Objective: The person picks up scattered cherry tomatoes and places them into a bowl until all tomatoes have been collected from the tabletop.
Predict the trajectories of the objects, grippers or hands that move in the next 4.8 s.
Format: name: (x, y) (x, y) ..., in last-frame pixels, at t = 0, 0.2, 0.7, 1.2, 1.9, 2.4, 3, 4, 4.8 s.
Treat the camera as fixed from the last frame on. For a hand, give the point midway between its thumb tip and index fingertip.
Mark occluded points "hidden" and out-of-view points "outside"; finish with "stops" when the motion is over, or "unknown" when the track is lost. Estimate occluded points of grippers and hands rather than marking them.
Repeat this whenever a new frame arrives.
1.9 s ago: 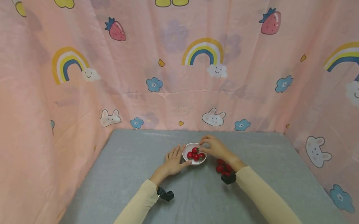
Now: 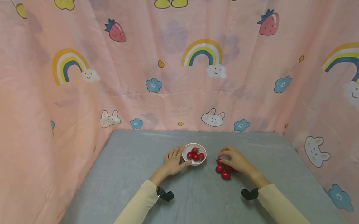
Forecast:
red cherry tomato: (219, 161) (219, 161) (219, 160) (219, 160) (219, 159) (218, 154) (212, 150) (201, 151) (200, 153)
right hand: (224, 159) (224, 159) (223, 159) (222, 158) (223, 159) (222, 155) (215, 150) (203, 152) (205, 152)

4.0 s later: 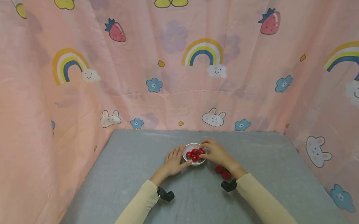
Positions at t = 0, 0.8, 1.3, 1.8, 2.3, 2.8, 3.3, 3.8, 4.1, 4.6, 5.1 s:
right hand: (204, 152) (205, 152) (206, 151) (209, 149) (215, 151) (222, 159) (223, 165) (223, 169) stops

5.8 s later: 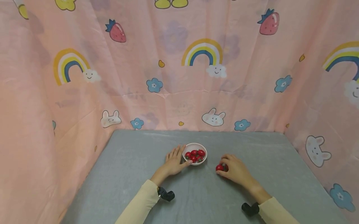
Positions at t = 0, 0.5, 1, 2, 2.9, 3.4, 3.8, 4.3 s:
red cherry tomato: (219, 168) (217, 158) (211, 154) (198, 148) (192, 148) stops
right hand: (223, 168) (220, 158) (215, 154) (201, 148) (196, 148) stops

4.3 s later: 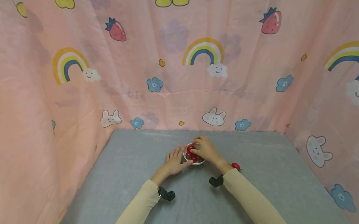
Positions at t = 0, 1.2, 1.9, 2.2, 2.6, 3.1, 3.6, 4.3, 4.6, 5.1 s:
right hand: (196, 147) (212, 148) (226, 160) (231, 164) (233, 166) (232, 166) (231, 165) stops

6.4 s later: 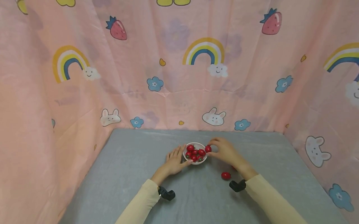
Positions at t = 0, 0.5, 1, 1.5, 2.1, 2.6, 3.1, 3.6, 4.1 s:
red cherry tomato: (208, 149) (200, 147) stops
right hand: (212, 150) (204, 148) (202, 147) (202, 146) (202, 147) (202, 147) (204, 146) (209, 147) (220, 152)

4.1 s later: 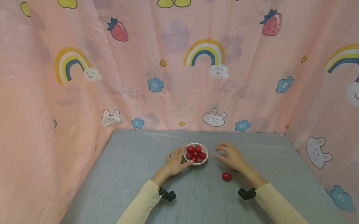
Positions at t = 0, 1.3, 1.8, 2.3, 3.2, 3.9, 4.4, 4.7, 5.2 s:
red cherry tomato: hidden (236, 167) (238, 167) (237, 167) (236, 165) (221, 157) (207, 153) (201, 152) (197, 152)
right hand: (220, 153) (239, 167) (240, 166) (239, 166) (238, 166) (223, 158) (209, 153) (203, 153) (198, 153)

